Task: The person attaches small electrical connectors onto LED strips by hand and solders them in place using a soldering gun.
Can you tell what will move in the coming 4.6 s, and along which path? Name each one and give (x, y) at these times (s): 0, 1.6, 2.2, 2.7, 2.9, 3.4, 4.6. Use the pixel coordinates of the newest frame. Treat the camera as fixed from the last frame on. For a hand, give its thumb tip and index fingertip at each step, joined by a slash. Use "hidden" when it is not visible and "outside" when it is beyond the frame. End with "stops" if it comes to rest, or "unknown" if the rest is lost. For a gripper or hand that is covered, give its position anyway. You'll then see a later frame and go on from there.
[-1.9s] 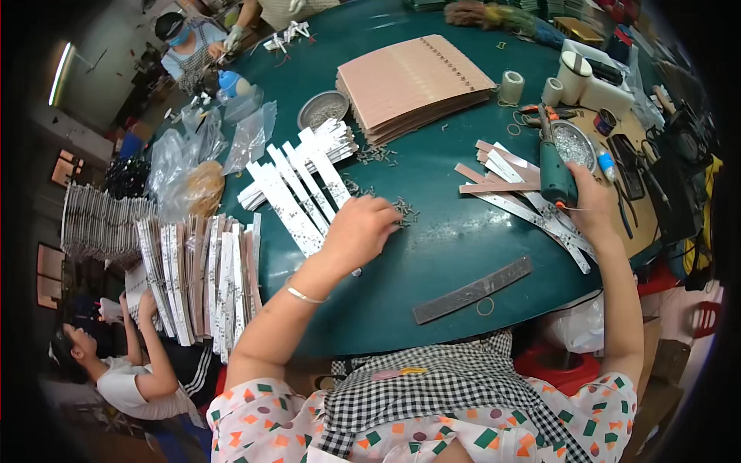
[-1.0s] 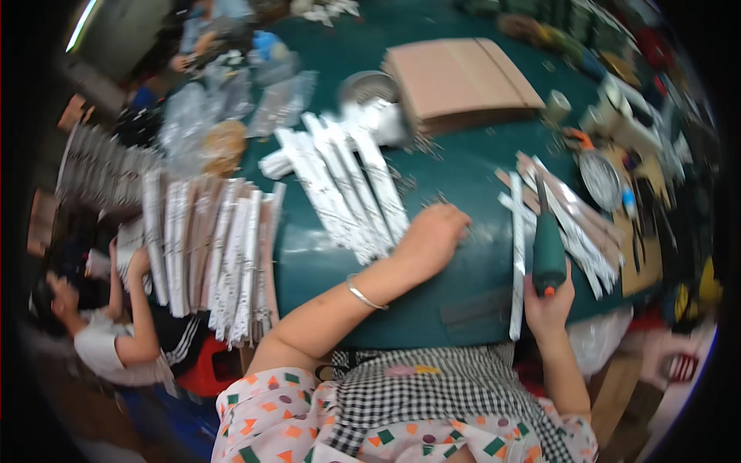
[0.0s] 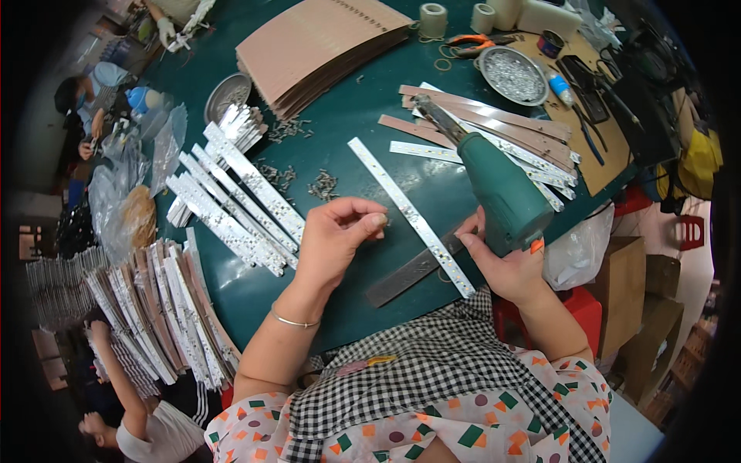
green soldering gun: (500, 185) (459, 178) (537, 205) (518, 228) (520, 225) (525, 229) (549, 204)
small electrical connector: (386, 220) (402, 222) (402, 212) (404, 209) stops
left hand: (382, 218)/(381, 212) (396, 224)/(394, 219) (392, 217)/(392, 215) (393, 216)/(394, 214) stops
right hand: (466, 237)/(476, 217) (432, 238)/(444, 193) (497, 270)/(511, 214) (502, 288)/(504, 247) (501, 287)/(504, 247) (503, 292)/(505, 253) (525, 269)/(525, 221)

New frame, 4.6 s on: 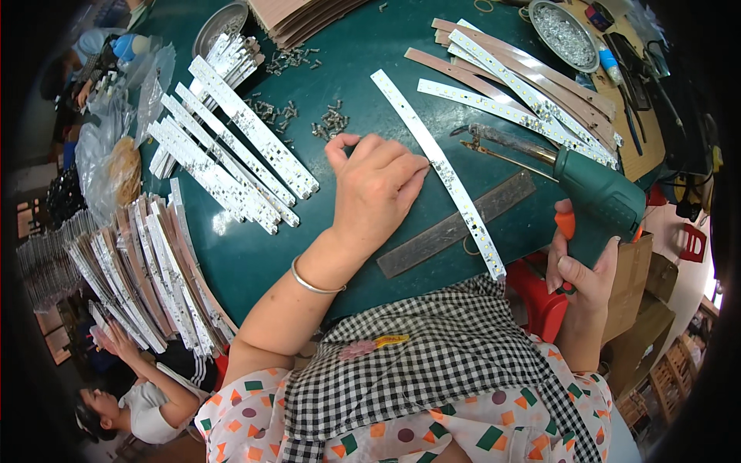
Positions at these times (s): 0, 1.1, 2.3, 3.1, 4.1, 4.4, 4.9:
green soldering gun: (596, 189) (570, 117) (533, 162) (524, 168) (482, 178) (506, 174) (555, 200)
white LED strip: (446, 170) (437, 169) (219, 168) hidden hidden hidden hidden
white LED strip: (509, 112) (499, 113) (437, 172) (429, 185) stops
small electrical connector: hidden hidden hidden (434, 228) (448, 234) (424, 196) (413, 175)
left hand: (419, 169)/(421, 166) (484, 274)/(500, 253) (270, 216)/(288, 202) (429, 236)/(419, 224) (441, 247)/(438, 236) (411, 203)/(412, 197) (399, 182)/(402, 174)
right hand: (563, 258)/(564, 200) (569, 151)/(584, 107) (488, 224)/(502, 209) (480, 237)/(495, 192) (445, 245)/(467, 184) (464, 234)/(483, 186) (512, 258)/(528, 205)

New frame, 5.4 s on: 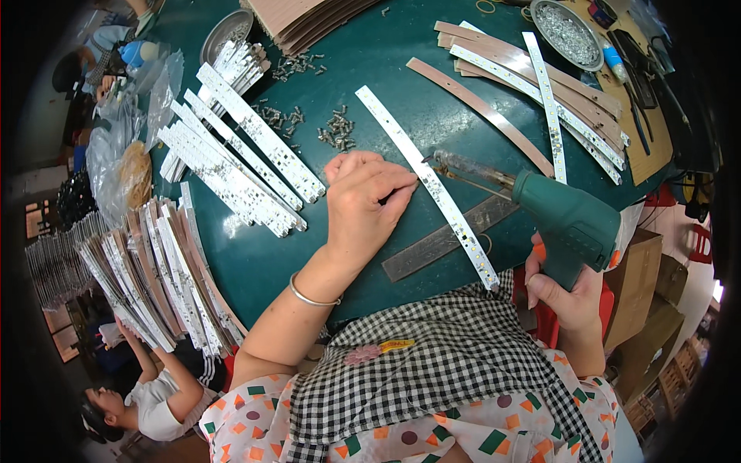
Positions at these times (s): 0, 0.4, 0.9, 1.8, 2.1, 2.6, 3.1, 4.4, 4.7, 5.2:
green soldering gun: (564, 213) (555, 212) (584, 200) (582, 183) (601, 192) (497, 204) (518, 221) (520, 180) (516, 189) (514, 179)
white LED strip: (432, 183) (432, 183) (432, 183) (402, 149) (246, 138) hidden hidden hidden hidden hidden
white LED strip: (551, 112) (551, 112) (551, 112) (554, 112) (541, 109) (429, 145) (429, 171) stops
left hand: (405, 186)/(410, 178) (405, 186)/(410, 179) (405, 185)/(410, 179) (468, 285)/(463, 274) (318, 216)/(325, 200) (263, 211)/(282, 198) (349, 153)/(348, 145) (455, 249)/(452, 225) (462, 253)/(460, 235) (457, 243)/(456, 228)
right hand: (531, 278)/(538, 231) (526, 279)/(531, 236) (541, 277)/(548, 225) (564, 212)/(597, 181) (561, 217)/(598, 190) (481, 241)/(505, 196) (492, 259)/(525, 209) (467, 253)/(492, 191) (462, 256)/(493, 190) (463, 242)/(493, 179)

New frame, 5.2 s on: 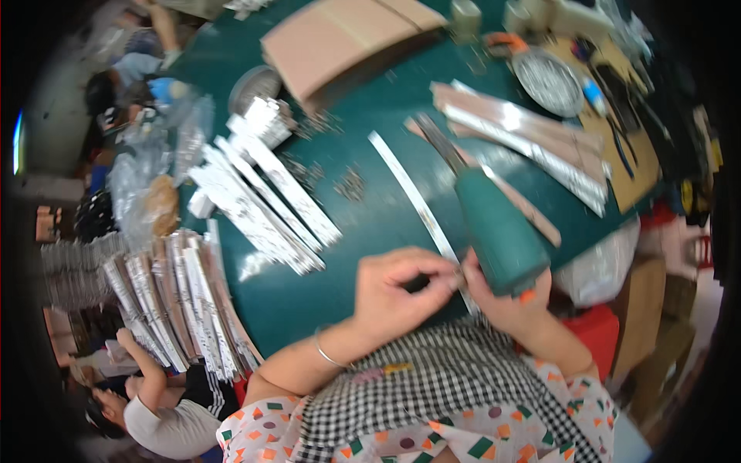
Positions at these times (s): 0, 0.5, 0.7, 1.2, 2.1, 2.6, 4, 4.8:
green soldering gun: (499, 227) (502, 217) (518, 213) (564, 241) (556, 247) (547, 241) (557, 220) (593, 221)
white LED strip: (427, 218) (427, 218) (427, 218) (427, 218) (427, 218) (427, 218) (422, 219) (205, 238)
white LED strip with copper-coloured back: (500, 183) (500, 183) (500, 183) (500, 183) (500, 183) (500, 183) (500, 183) (486, 191)
small electrical connector: (461, 272) (468, 259) (453, 245) (422, 216) (428, 218) (429, 218) hidden hidden
left hand: (452, 280)/(451, 268) (458, 267)/(457, 260) (443, 251)/(440, 247) (414, 221)/(412, 217) (420, 223)/(419, 221) (420, 226)/(418, 222) (464, 312)/(482, 293) (258, 268)/(268, 255)
right hand: (458, 281)/(482, 228) (484, 254)/(500, 233) (495, 252)/(512, 218) (536, 299)/(541, 248) (528, 305)/(536, 259) (521, 301)/(528, 259) (552, 238)/(569, 202) (555, 248)/(575, 215)

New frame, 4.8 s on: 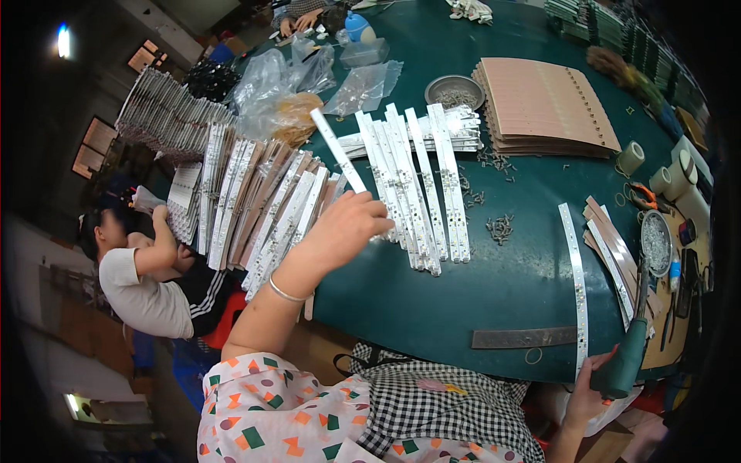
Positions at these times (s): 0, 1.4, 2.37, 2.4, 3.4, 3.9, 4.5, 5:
green soldering gun: (625, 358) (596, 357) (579, 314) (580, 315) (601, 340) (605, 355) (596, 356) (597, 360)
white LED strip with copper-coloured back: (579, 289) (538, 295) stops
small electrical connector: hidden hidden (538, 335) (538, 335) (528, 285) stops
left hand: (373, 231)/(388, 226) (496, 283)/(498, 277) (535, 343)/(529, 329) (533, 344)/(530, 330) (519, 285)/(522, 282) stops
right hand: (589, 363)/(617, 346) (550, 358)/(570, 349) (540, 338)/(555, 326) (540, 339)/(555, 326) (551, 359)/(577, 334) (559, 382)/(585, 353) (554, 387)/(571, 363) (553, 390)/(570, 371)

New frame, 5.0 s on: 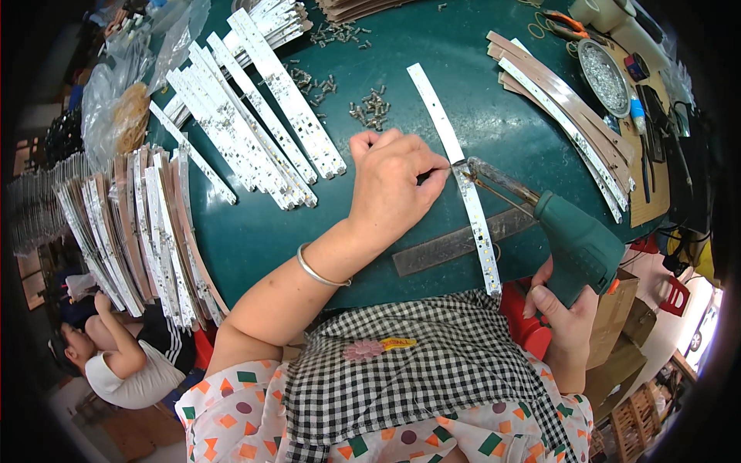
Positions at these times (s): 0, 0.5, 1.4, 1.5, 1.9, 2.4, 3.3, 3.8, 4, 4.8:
green soldering gun: (579, 238) (640, 229) (621, 167) (618, 164) (600, 182) (589, 201) (558, 239) (572, 190) (574, 191) (568, 182)
white LED strip with copper-coloured back: (463, 175) (463, 175) (341, 78) (265, 79) (247, 111) hidden hidden hidden hidden hidden
white LED strip: hidden hidden (548, 152) (546, 152) (536, 156) (539, 162) (484, 191) (497, 178) stops
small electrical connector: hidden hidden hidden hidden hidden hidden hidden (516, 229) (513, 225) (502, 219)
left hand: (439, 171)/(440, 169) (437, 173)/(437, 167) (399, 247)/(395, 239) (343, 207)/(346, 196) (300, 178)/(313, 170) (386, 120)/(385, 98) (418, 133)/(414, 124) (511, 236)/(507, 224) (508, 234)/(501, 225) (488, 218)/(487, 209)
right hand: (533, 291)/(547, 257) (586, 268)/(608, 216) (619, 194)/(640, 169) (618, 191)/(638, 165) (599, 203)/(618, 171) (563, 230)/(584, 202) (517, 260)/(556, 234) (512, 237)/(545, 192) (508, 236)/(544, 189) (519, 222)/(532, 204)

